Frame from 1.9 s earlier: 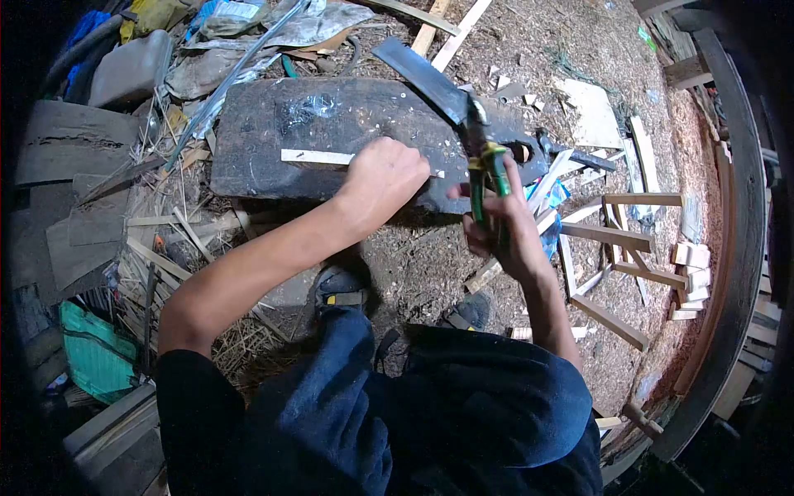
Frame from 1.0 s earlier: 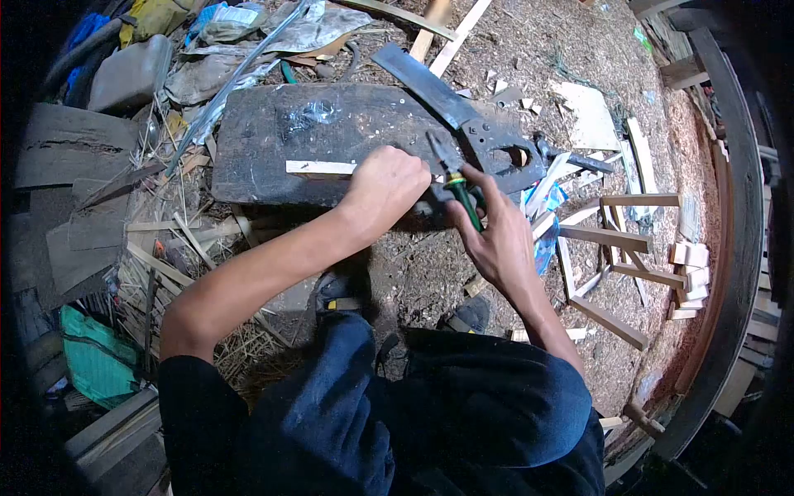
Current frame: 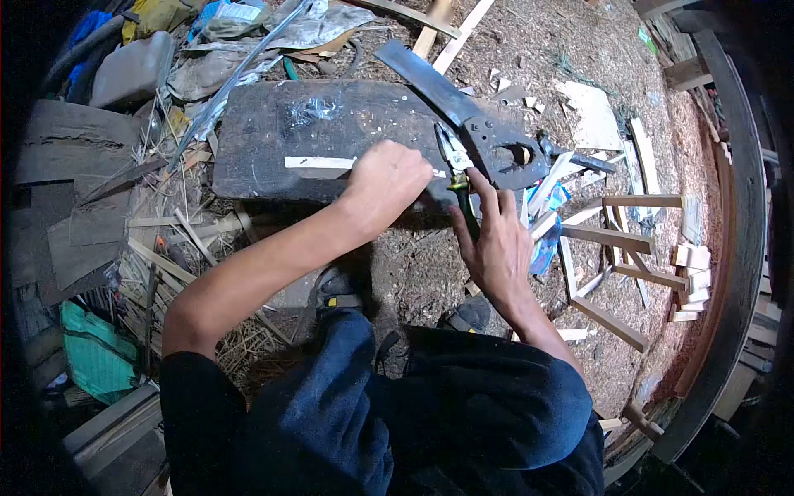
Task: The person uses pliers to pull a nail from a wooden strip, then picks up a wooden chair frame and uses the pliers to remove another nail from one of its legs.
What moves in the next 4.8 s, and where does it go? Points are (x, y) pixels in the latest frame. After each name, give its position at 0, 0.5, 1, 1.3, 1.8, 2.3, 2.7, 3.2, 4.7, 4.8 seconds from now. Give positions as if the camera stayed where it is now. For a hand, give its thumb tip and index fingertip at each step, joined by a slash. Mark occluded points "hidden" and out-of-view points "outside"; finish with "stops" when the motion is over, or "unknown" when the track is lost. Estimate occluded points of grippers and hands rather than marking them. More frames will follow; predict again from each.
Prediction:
green and yellow handled pliers: (459, 180) (453, 183) (457, 177) (463, 178) (461, 176) (454, 185) (466, 176) (454, 200) (461, 199) (463, 196)
pale wooden strip with angled ends: (362, 165) (361, 169) (362, 170) (363, 171) (365, 170) (367, 176) (352, 173) (361, 186) (368, 197) (368, 196)
left hand: (408, 176)/(403, 178) (408, 176)/(405, 180) (403, 181)/(400, 182) (408, 183)/(401, 181) (405, 180)/(399, 186) (409, 180)/(405, 187) (408, 185)/(393, 181) (406, 190)/(401, 192) (408, 201)/(405, 203) (410, 196)/(409, 198)
right hand: (455, 211)/(474, 171) (453, 222)/(468, 187) (451, 212)/(467, 174) (457, 210)/(475, 168) (460, 207)/(474, 171) (458, 209)/(472, 173) (464, 206)/(485, 173) (454, 234)/(466, 193) (461, 234)/(452, 194) (465, 238)/(460, 193)

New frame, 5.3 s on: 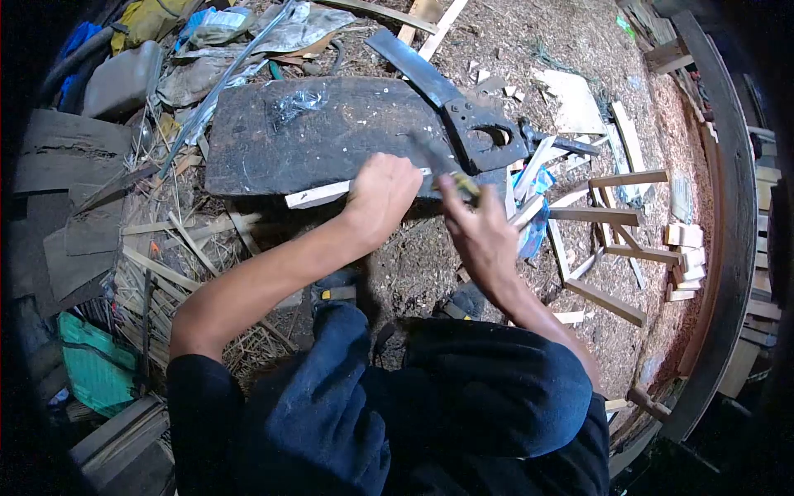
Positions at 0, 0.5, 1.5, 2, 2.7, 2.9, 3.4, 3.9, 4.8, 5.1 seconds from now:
green and yellow handled pliers: (454, 177) (465, 173) (442, 194) (437, 199) (459, 193) (451, 202) (476, 191) (471, 195) (486, 178) (466, 183)
pale wooden strip with angled ends: (357, 185) (337, 186) (340, 188) (346, 201) (360, 196) (361, 197) (365, 201) (363, 207) (373, 180) (362, 177)
left hand: (394, 186)/(391, 190) (400, 189)/(377, 179) (403, 196)/(383, 186) (392, 195)/(390, 196) (416, 197)/(401, 190) (408, 194)/(403, 192) (403, 199)/(400, 196) (416, 199)/(396, 194) (419, 195)/(421, 178) (409, 187)/(409, 169)
right hand: (457, 215)/(444, 178) (447, 203)/(468, 178) (447, 227)/(469, 187) (437, 227)/(454, 193) (453, 234)/(478, 206) (451, 242)/(472, 211) (460, 232)/(482, 207) (467, 238)/(466, 206) (452, 202)/(465, 183) (452, 214)/(454, 188)

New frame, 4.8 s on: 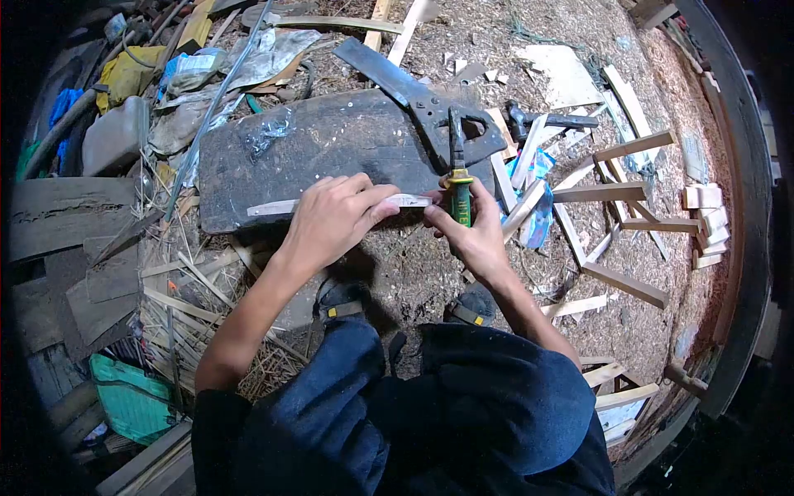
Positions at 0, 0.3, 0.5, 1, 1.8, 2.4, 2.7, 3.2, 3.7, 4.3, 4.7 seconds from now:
green and yellow handled pliers: (459, 177) (443, 186) (436, 208) (432, 227) (425, 228) (426, 239) (424, 243) (434, 250) (439, 233) (452, 228) (447, 221)
pale wooden strip with angled ends: (340, 202) (331, 201) (319, 195) (315, 193) (320, 198) (326, 213) (326, 217) (325, 211) (331, 227) (353, 222) (341, 215)
left hand: (388, 208)/(390, 190) (377, 203)/(377, 183) (363, 192)/(358, 169) (361, 184)/(351, 161) (366, 189)/(356, 166) (376, 204)/(367, 176) (375, 211)/(366, 183) (370, 207)/(363, 184) (387, 209)/(371, 197) (387, 196)/(382, 197) (371, 190)/(369, 197)
right hand: (425, 209)/(439, 186) (431, 221)/(431, 192) (435, 249)/(424, 216) (430, 266)/(422, 222) (423, 268)/(416, 224) (410, 266)/(414, 246) (416, 265)/(405, 259) (424, 280)/(411, 261) (436, 263)/(442, 208) (442, 250)/(457, 198) (435, 243)/(448, 208)

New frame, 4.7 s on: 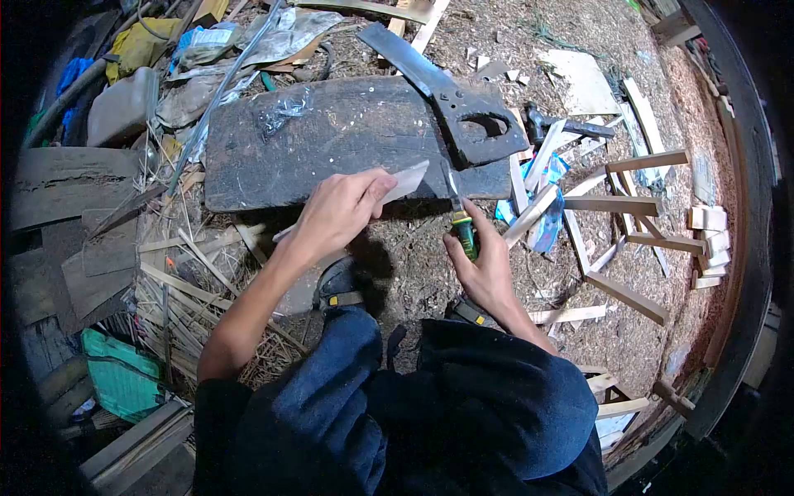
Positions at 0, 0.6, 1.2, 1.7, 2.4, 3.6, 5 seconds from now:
green and yellow handled pliers: (460, 217) (422, 151) stops
pale wooden strip with angled ends: (354, 202) (315, 176) (313, 183) (310, 170) (309, 170) (309, 170) (301, 157)
left hand: (390, 179)/(385, 186) (364, 178)/(358, 166) (353, 172)/(349, 169) (295, 144)/(293, 137) (282, 136)/(280, 133) (350, 141)/(346, 132) (387, 169)/(383, 163)
right hand: (449, 239)/(464, 204) (424, 178)/(422, 144) (397, 176)/(394, 165) (321, 109)/(325, 102) (305, 94)/(318, 90) (361, 127)/(368, 131) (394, 181)/(398, 162)

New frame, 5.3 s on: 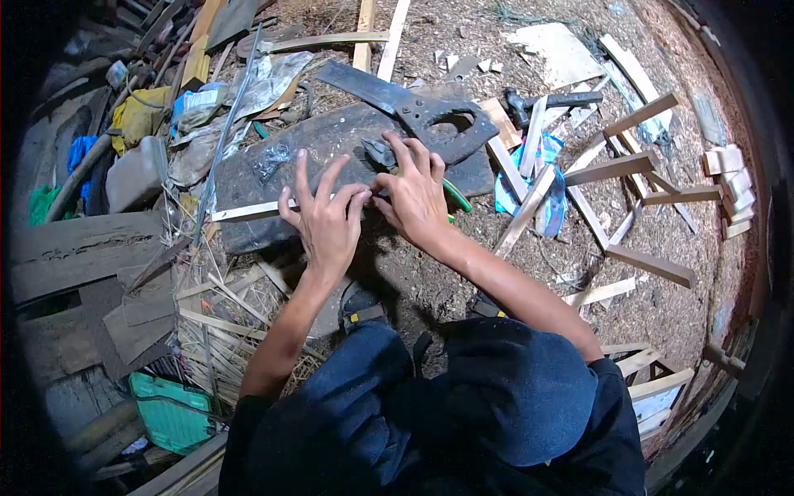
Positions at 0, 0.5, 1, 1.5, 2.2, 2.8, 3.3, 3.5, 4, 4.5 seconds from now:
green and yellow handled pliers: (409, 169) (409, 169) (409, 169) (409, 169) (398, 177) (393, 209) (386, 211) (389, 208) (394, 168) (380, 160)
left hand: (362, 193)/(360, 192) (362, 192)/(358, 191) (364, 191)/(360, 188) (367, 192)/(363, 188) (369, 203)/(366, 201) (364, 206)/(363, 203) (363, 207)/(362, 203) (362, 206)/(360, 204) (360, 200)/(356, 192) (351, 210)/(346, 191)
right hand: (377, 202)/(378, 185) (381, 200)/(381, 188) (381, 201)/(381, 186) (382, 198)/(383, 187) (410, 203)/(414, 165) (387, 236)/(407, 202) (379, 241)/(396, 209) (379, 240)/(398, 206) (384, 205)/(407, 164) (374, 192)/(392, 153)

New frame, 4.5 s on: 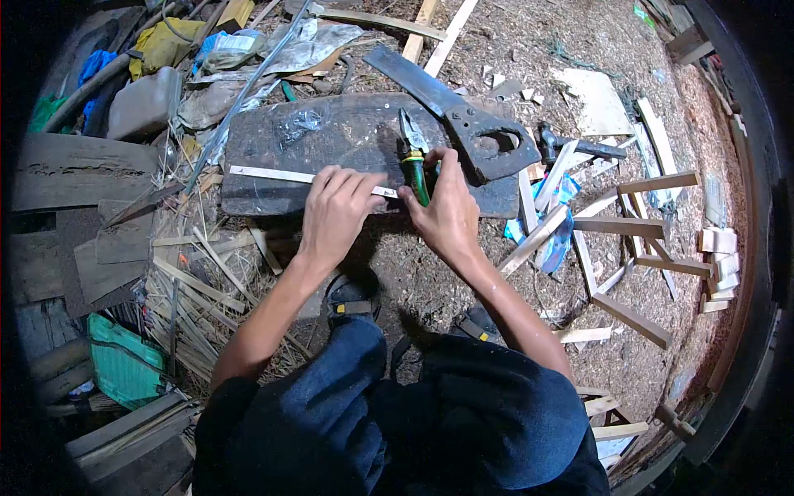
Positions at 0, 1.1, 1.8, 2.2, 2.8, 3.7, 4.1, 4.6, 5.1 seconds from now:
green and yellow handled pliers: (414, 157) (417, 214) (427, 195) (418, 165) (420, 161) (418, 163) (418, 164) (424, 183) (413, 225)
pale wooden strip with angled ends: (314, 180) (316, 201) (317, 200) (316, 196) (317, 197) (323, 190) (325, 191) (320, 199) (317, 201)
left hand: (377, 201)/(379, 180) (381, 201)/(380, 191) (379, 201)/(380, 192) (383, 199)/(383, 187) (393, 201)/(390, 189) (402, 189)/(403, 185) (402, 194)/(405, 188) (402, 197)/(397, 192) (398, 208)/(395, 205)
right hand: (407, 189)/(436, 156) (419, 250)/(432, 206) (424, 232)/(439, 189) (414, 194)/(434, 156) (415, 190)/(438, 154) (416, 192)/(439, 158) (418, 193)/(440, 160) (422, 214)/(444, 178) (404, 254)/(428, 220)

